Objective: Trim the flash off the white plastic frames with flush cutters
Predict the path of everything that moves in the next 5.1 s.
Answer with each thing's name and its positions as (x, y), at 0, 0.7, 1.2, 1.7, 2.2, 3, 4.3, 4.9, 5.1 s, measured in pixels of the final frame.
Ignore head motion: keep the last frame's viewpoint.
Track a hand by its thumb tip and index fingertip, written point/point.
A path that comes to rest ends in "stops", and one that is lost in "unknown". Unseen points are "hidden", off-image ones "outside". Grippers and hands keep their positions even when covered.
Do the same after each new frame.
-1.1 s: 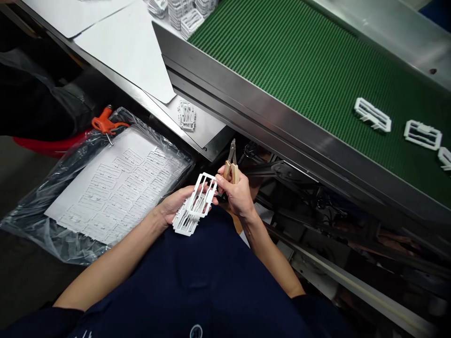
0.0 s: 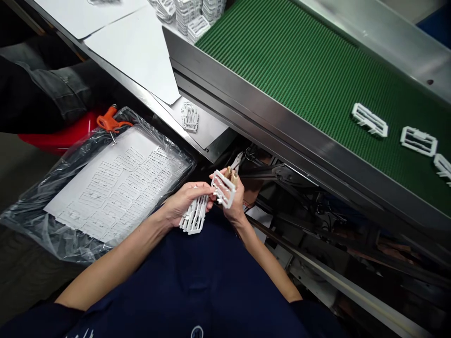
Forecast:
flush cutters with tan handles: (233, 169) (229, 166) (238, 161) (279, 160) (394, 102) (262, 161) (268, 165) (259, 168) (263, 167)
stack of white plastic frames: (194, 215) (195, 199) (199, 189) (198, 187) (189, 187) (185, 192) (185, 199) stops
white plastic frame: (223, 189) (213, 189) (212, 185) hidden hidden hidden hidden hidden hidden
white plastic frame: (369, 120) (369, 120) (369, 120) (369, 120) (367, 111) (219, 171) (223, 167) (220, 168) (219, 167)
left hand: (217, 189)/(213, 196) (217, 179)/(209, 179) (204, 161)/(211, 167) (208, 168)/(208, 164) (201, 165)/(201, 164) (207, 169)/(205, 176) (211, 180)/(207, 185) (209, 181)/(206, 182) (208, 180)/(205, 181)
right hand: (217, 179)/(220, 176) (213, 178)/(217, 174) (219, 170)/(223, 169) (268, 163)/(272, 158) (368, 122)/(386, 116) (237, 173)/(242, 170) (242, 169)/(248, 167) (236, 171)/(242, 169) (237, 171)/(243, 169)

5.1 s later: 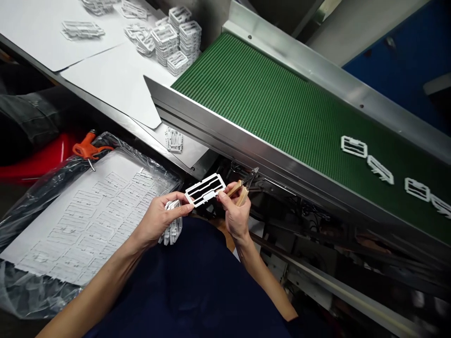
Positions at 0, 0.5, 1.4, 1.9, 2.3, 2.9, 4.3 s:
flush cutters with tan handles: (245, 187) (239, 192) (226, 202) (221, 206) (237, 190) (227, 183) (223, 177)
stack of white plastic frames: (171, 224) (175, 225) (176, 224) (176, 225) (173, 224) (160, 223) (165, 224)
white plastic frame: (205, 191) (203, 193) (198, 198) (196, 199) (202, 192) (195, 204) (194, 206)
left hand: (195, 205)/(192, 205) (198, 206)/(193, 209) (198, 205)/(196, 205) (197, 206)/(196, 205) (193, 204)/(189, 204) (181, 198)/(186, 198) (189, 200)/(188, 206)
right hand: (221, 192)/(227, 189) (217, 196)/(222, 194) (208, 206)/(213, 199) (204, 210)/(210, 201) (215, 195)/(220, 192) (208, 201)/(212, 195) (210, 193)/(210, 188)

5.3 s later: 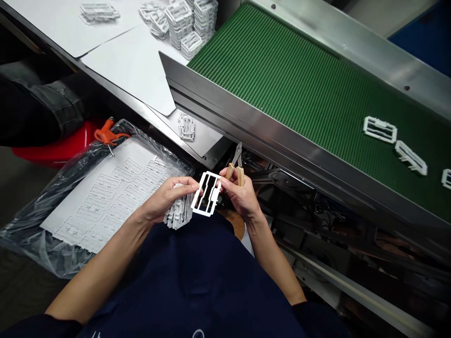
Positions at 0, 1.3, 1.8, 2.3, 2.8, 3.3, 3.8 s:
flush cutters with tan handles: (236, 165) (245, 164) (242, 165) (237, 165) (223, 180) (217, 147) (206, 135)
stack of white plastic frames: (179, 209) (176, 219) (175, 217) (173, 215) (157, 176) (150, 177) hidden
white plastic frame: (206, 193) (214, 194) (212, 192) (211, 190) (172, 163) (160, 172) (160, 166)
left hand: (201, 186)/(201, 193) (202, 200)/(200, 207) (201, 200)/(200, 206) (202, 196)/(200, 203) (173, 164)/(171, 169) (157, 167)/(155, 169) (157, 162)/(150, 162)
right hand: (222, 179)/(221, 175) (229, 176)/(232, 174) (226, 175)/(228, 173) (224, 174)/(225, 172) (214, 185)/(217, 184) (212, 148)/(218, 148) (197, 145)/(204, 138)

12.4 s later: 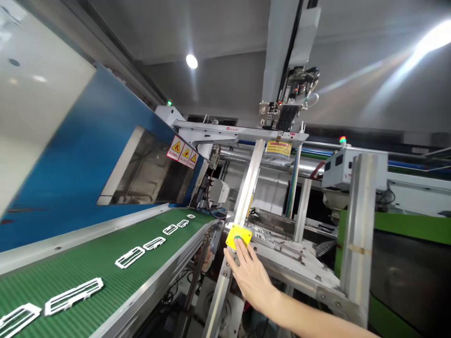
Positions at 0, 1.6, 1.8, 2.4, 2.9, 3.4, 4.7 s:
white plastic frame: (17, 321) outside outside hidden hidden hidden hidden
right hand: (235, 278)/(225, 250) outside outside unknown

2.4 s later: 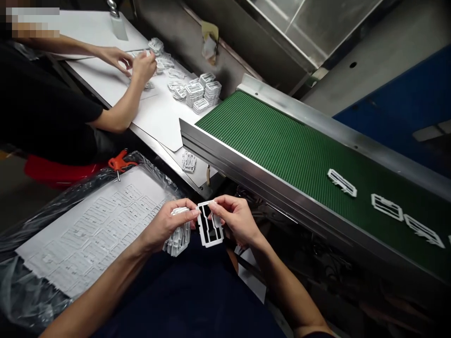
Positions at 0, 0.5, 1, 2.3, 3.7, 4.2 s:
stack of white plastic frames: (178, 235) (176, 224) (177, 222) (178, 211) (182, 230) (183, 234)
white plastic frame: (210, 223) (204, 212) (202, 210) (200, 222) (193, 227) (195, 228)
left hand: (201, 209)/(200, 213) (196, 203)/(193, 207) (194, 200)/(191, 204) (190, 210)/(184, 215) (197, 240)/(204, 218) (197, 237)/(203, 218)
right hand: (213, 204)/(209, 208) (219, 209)/(210, 212) (220, 211)/(210, 214) (213, 228)/(208, 223) (207, 230)/(203, 230) (207, 234)/(201, 237)

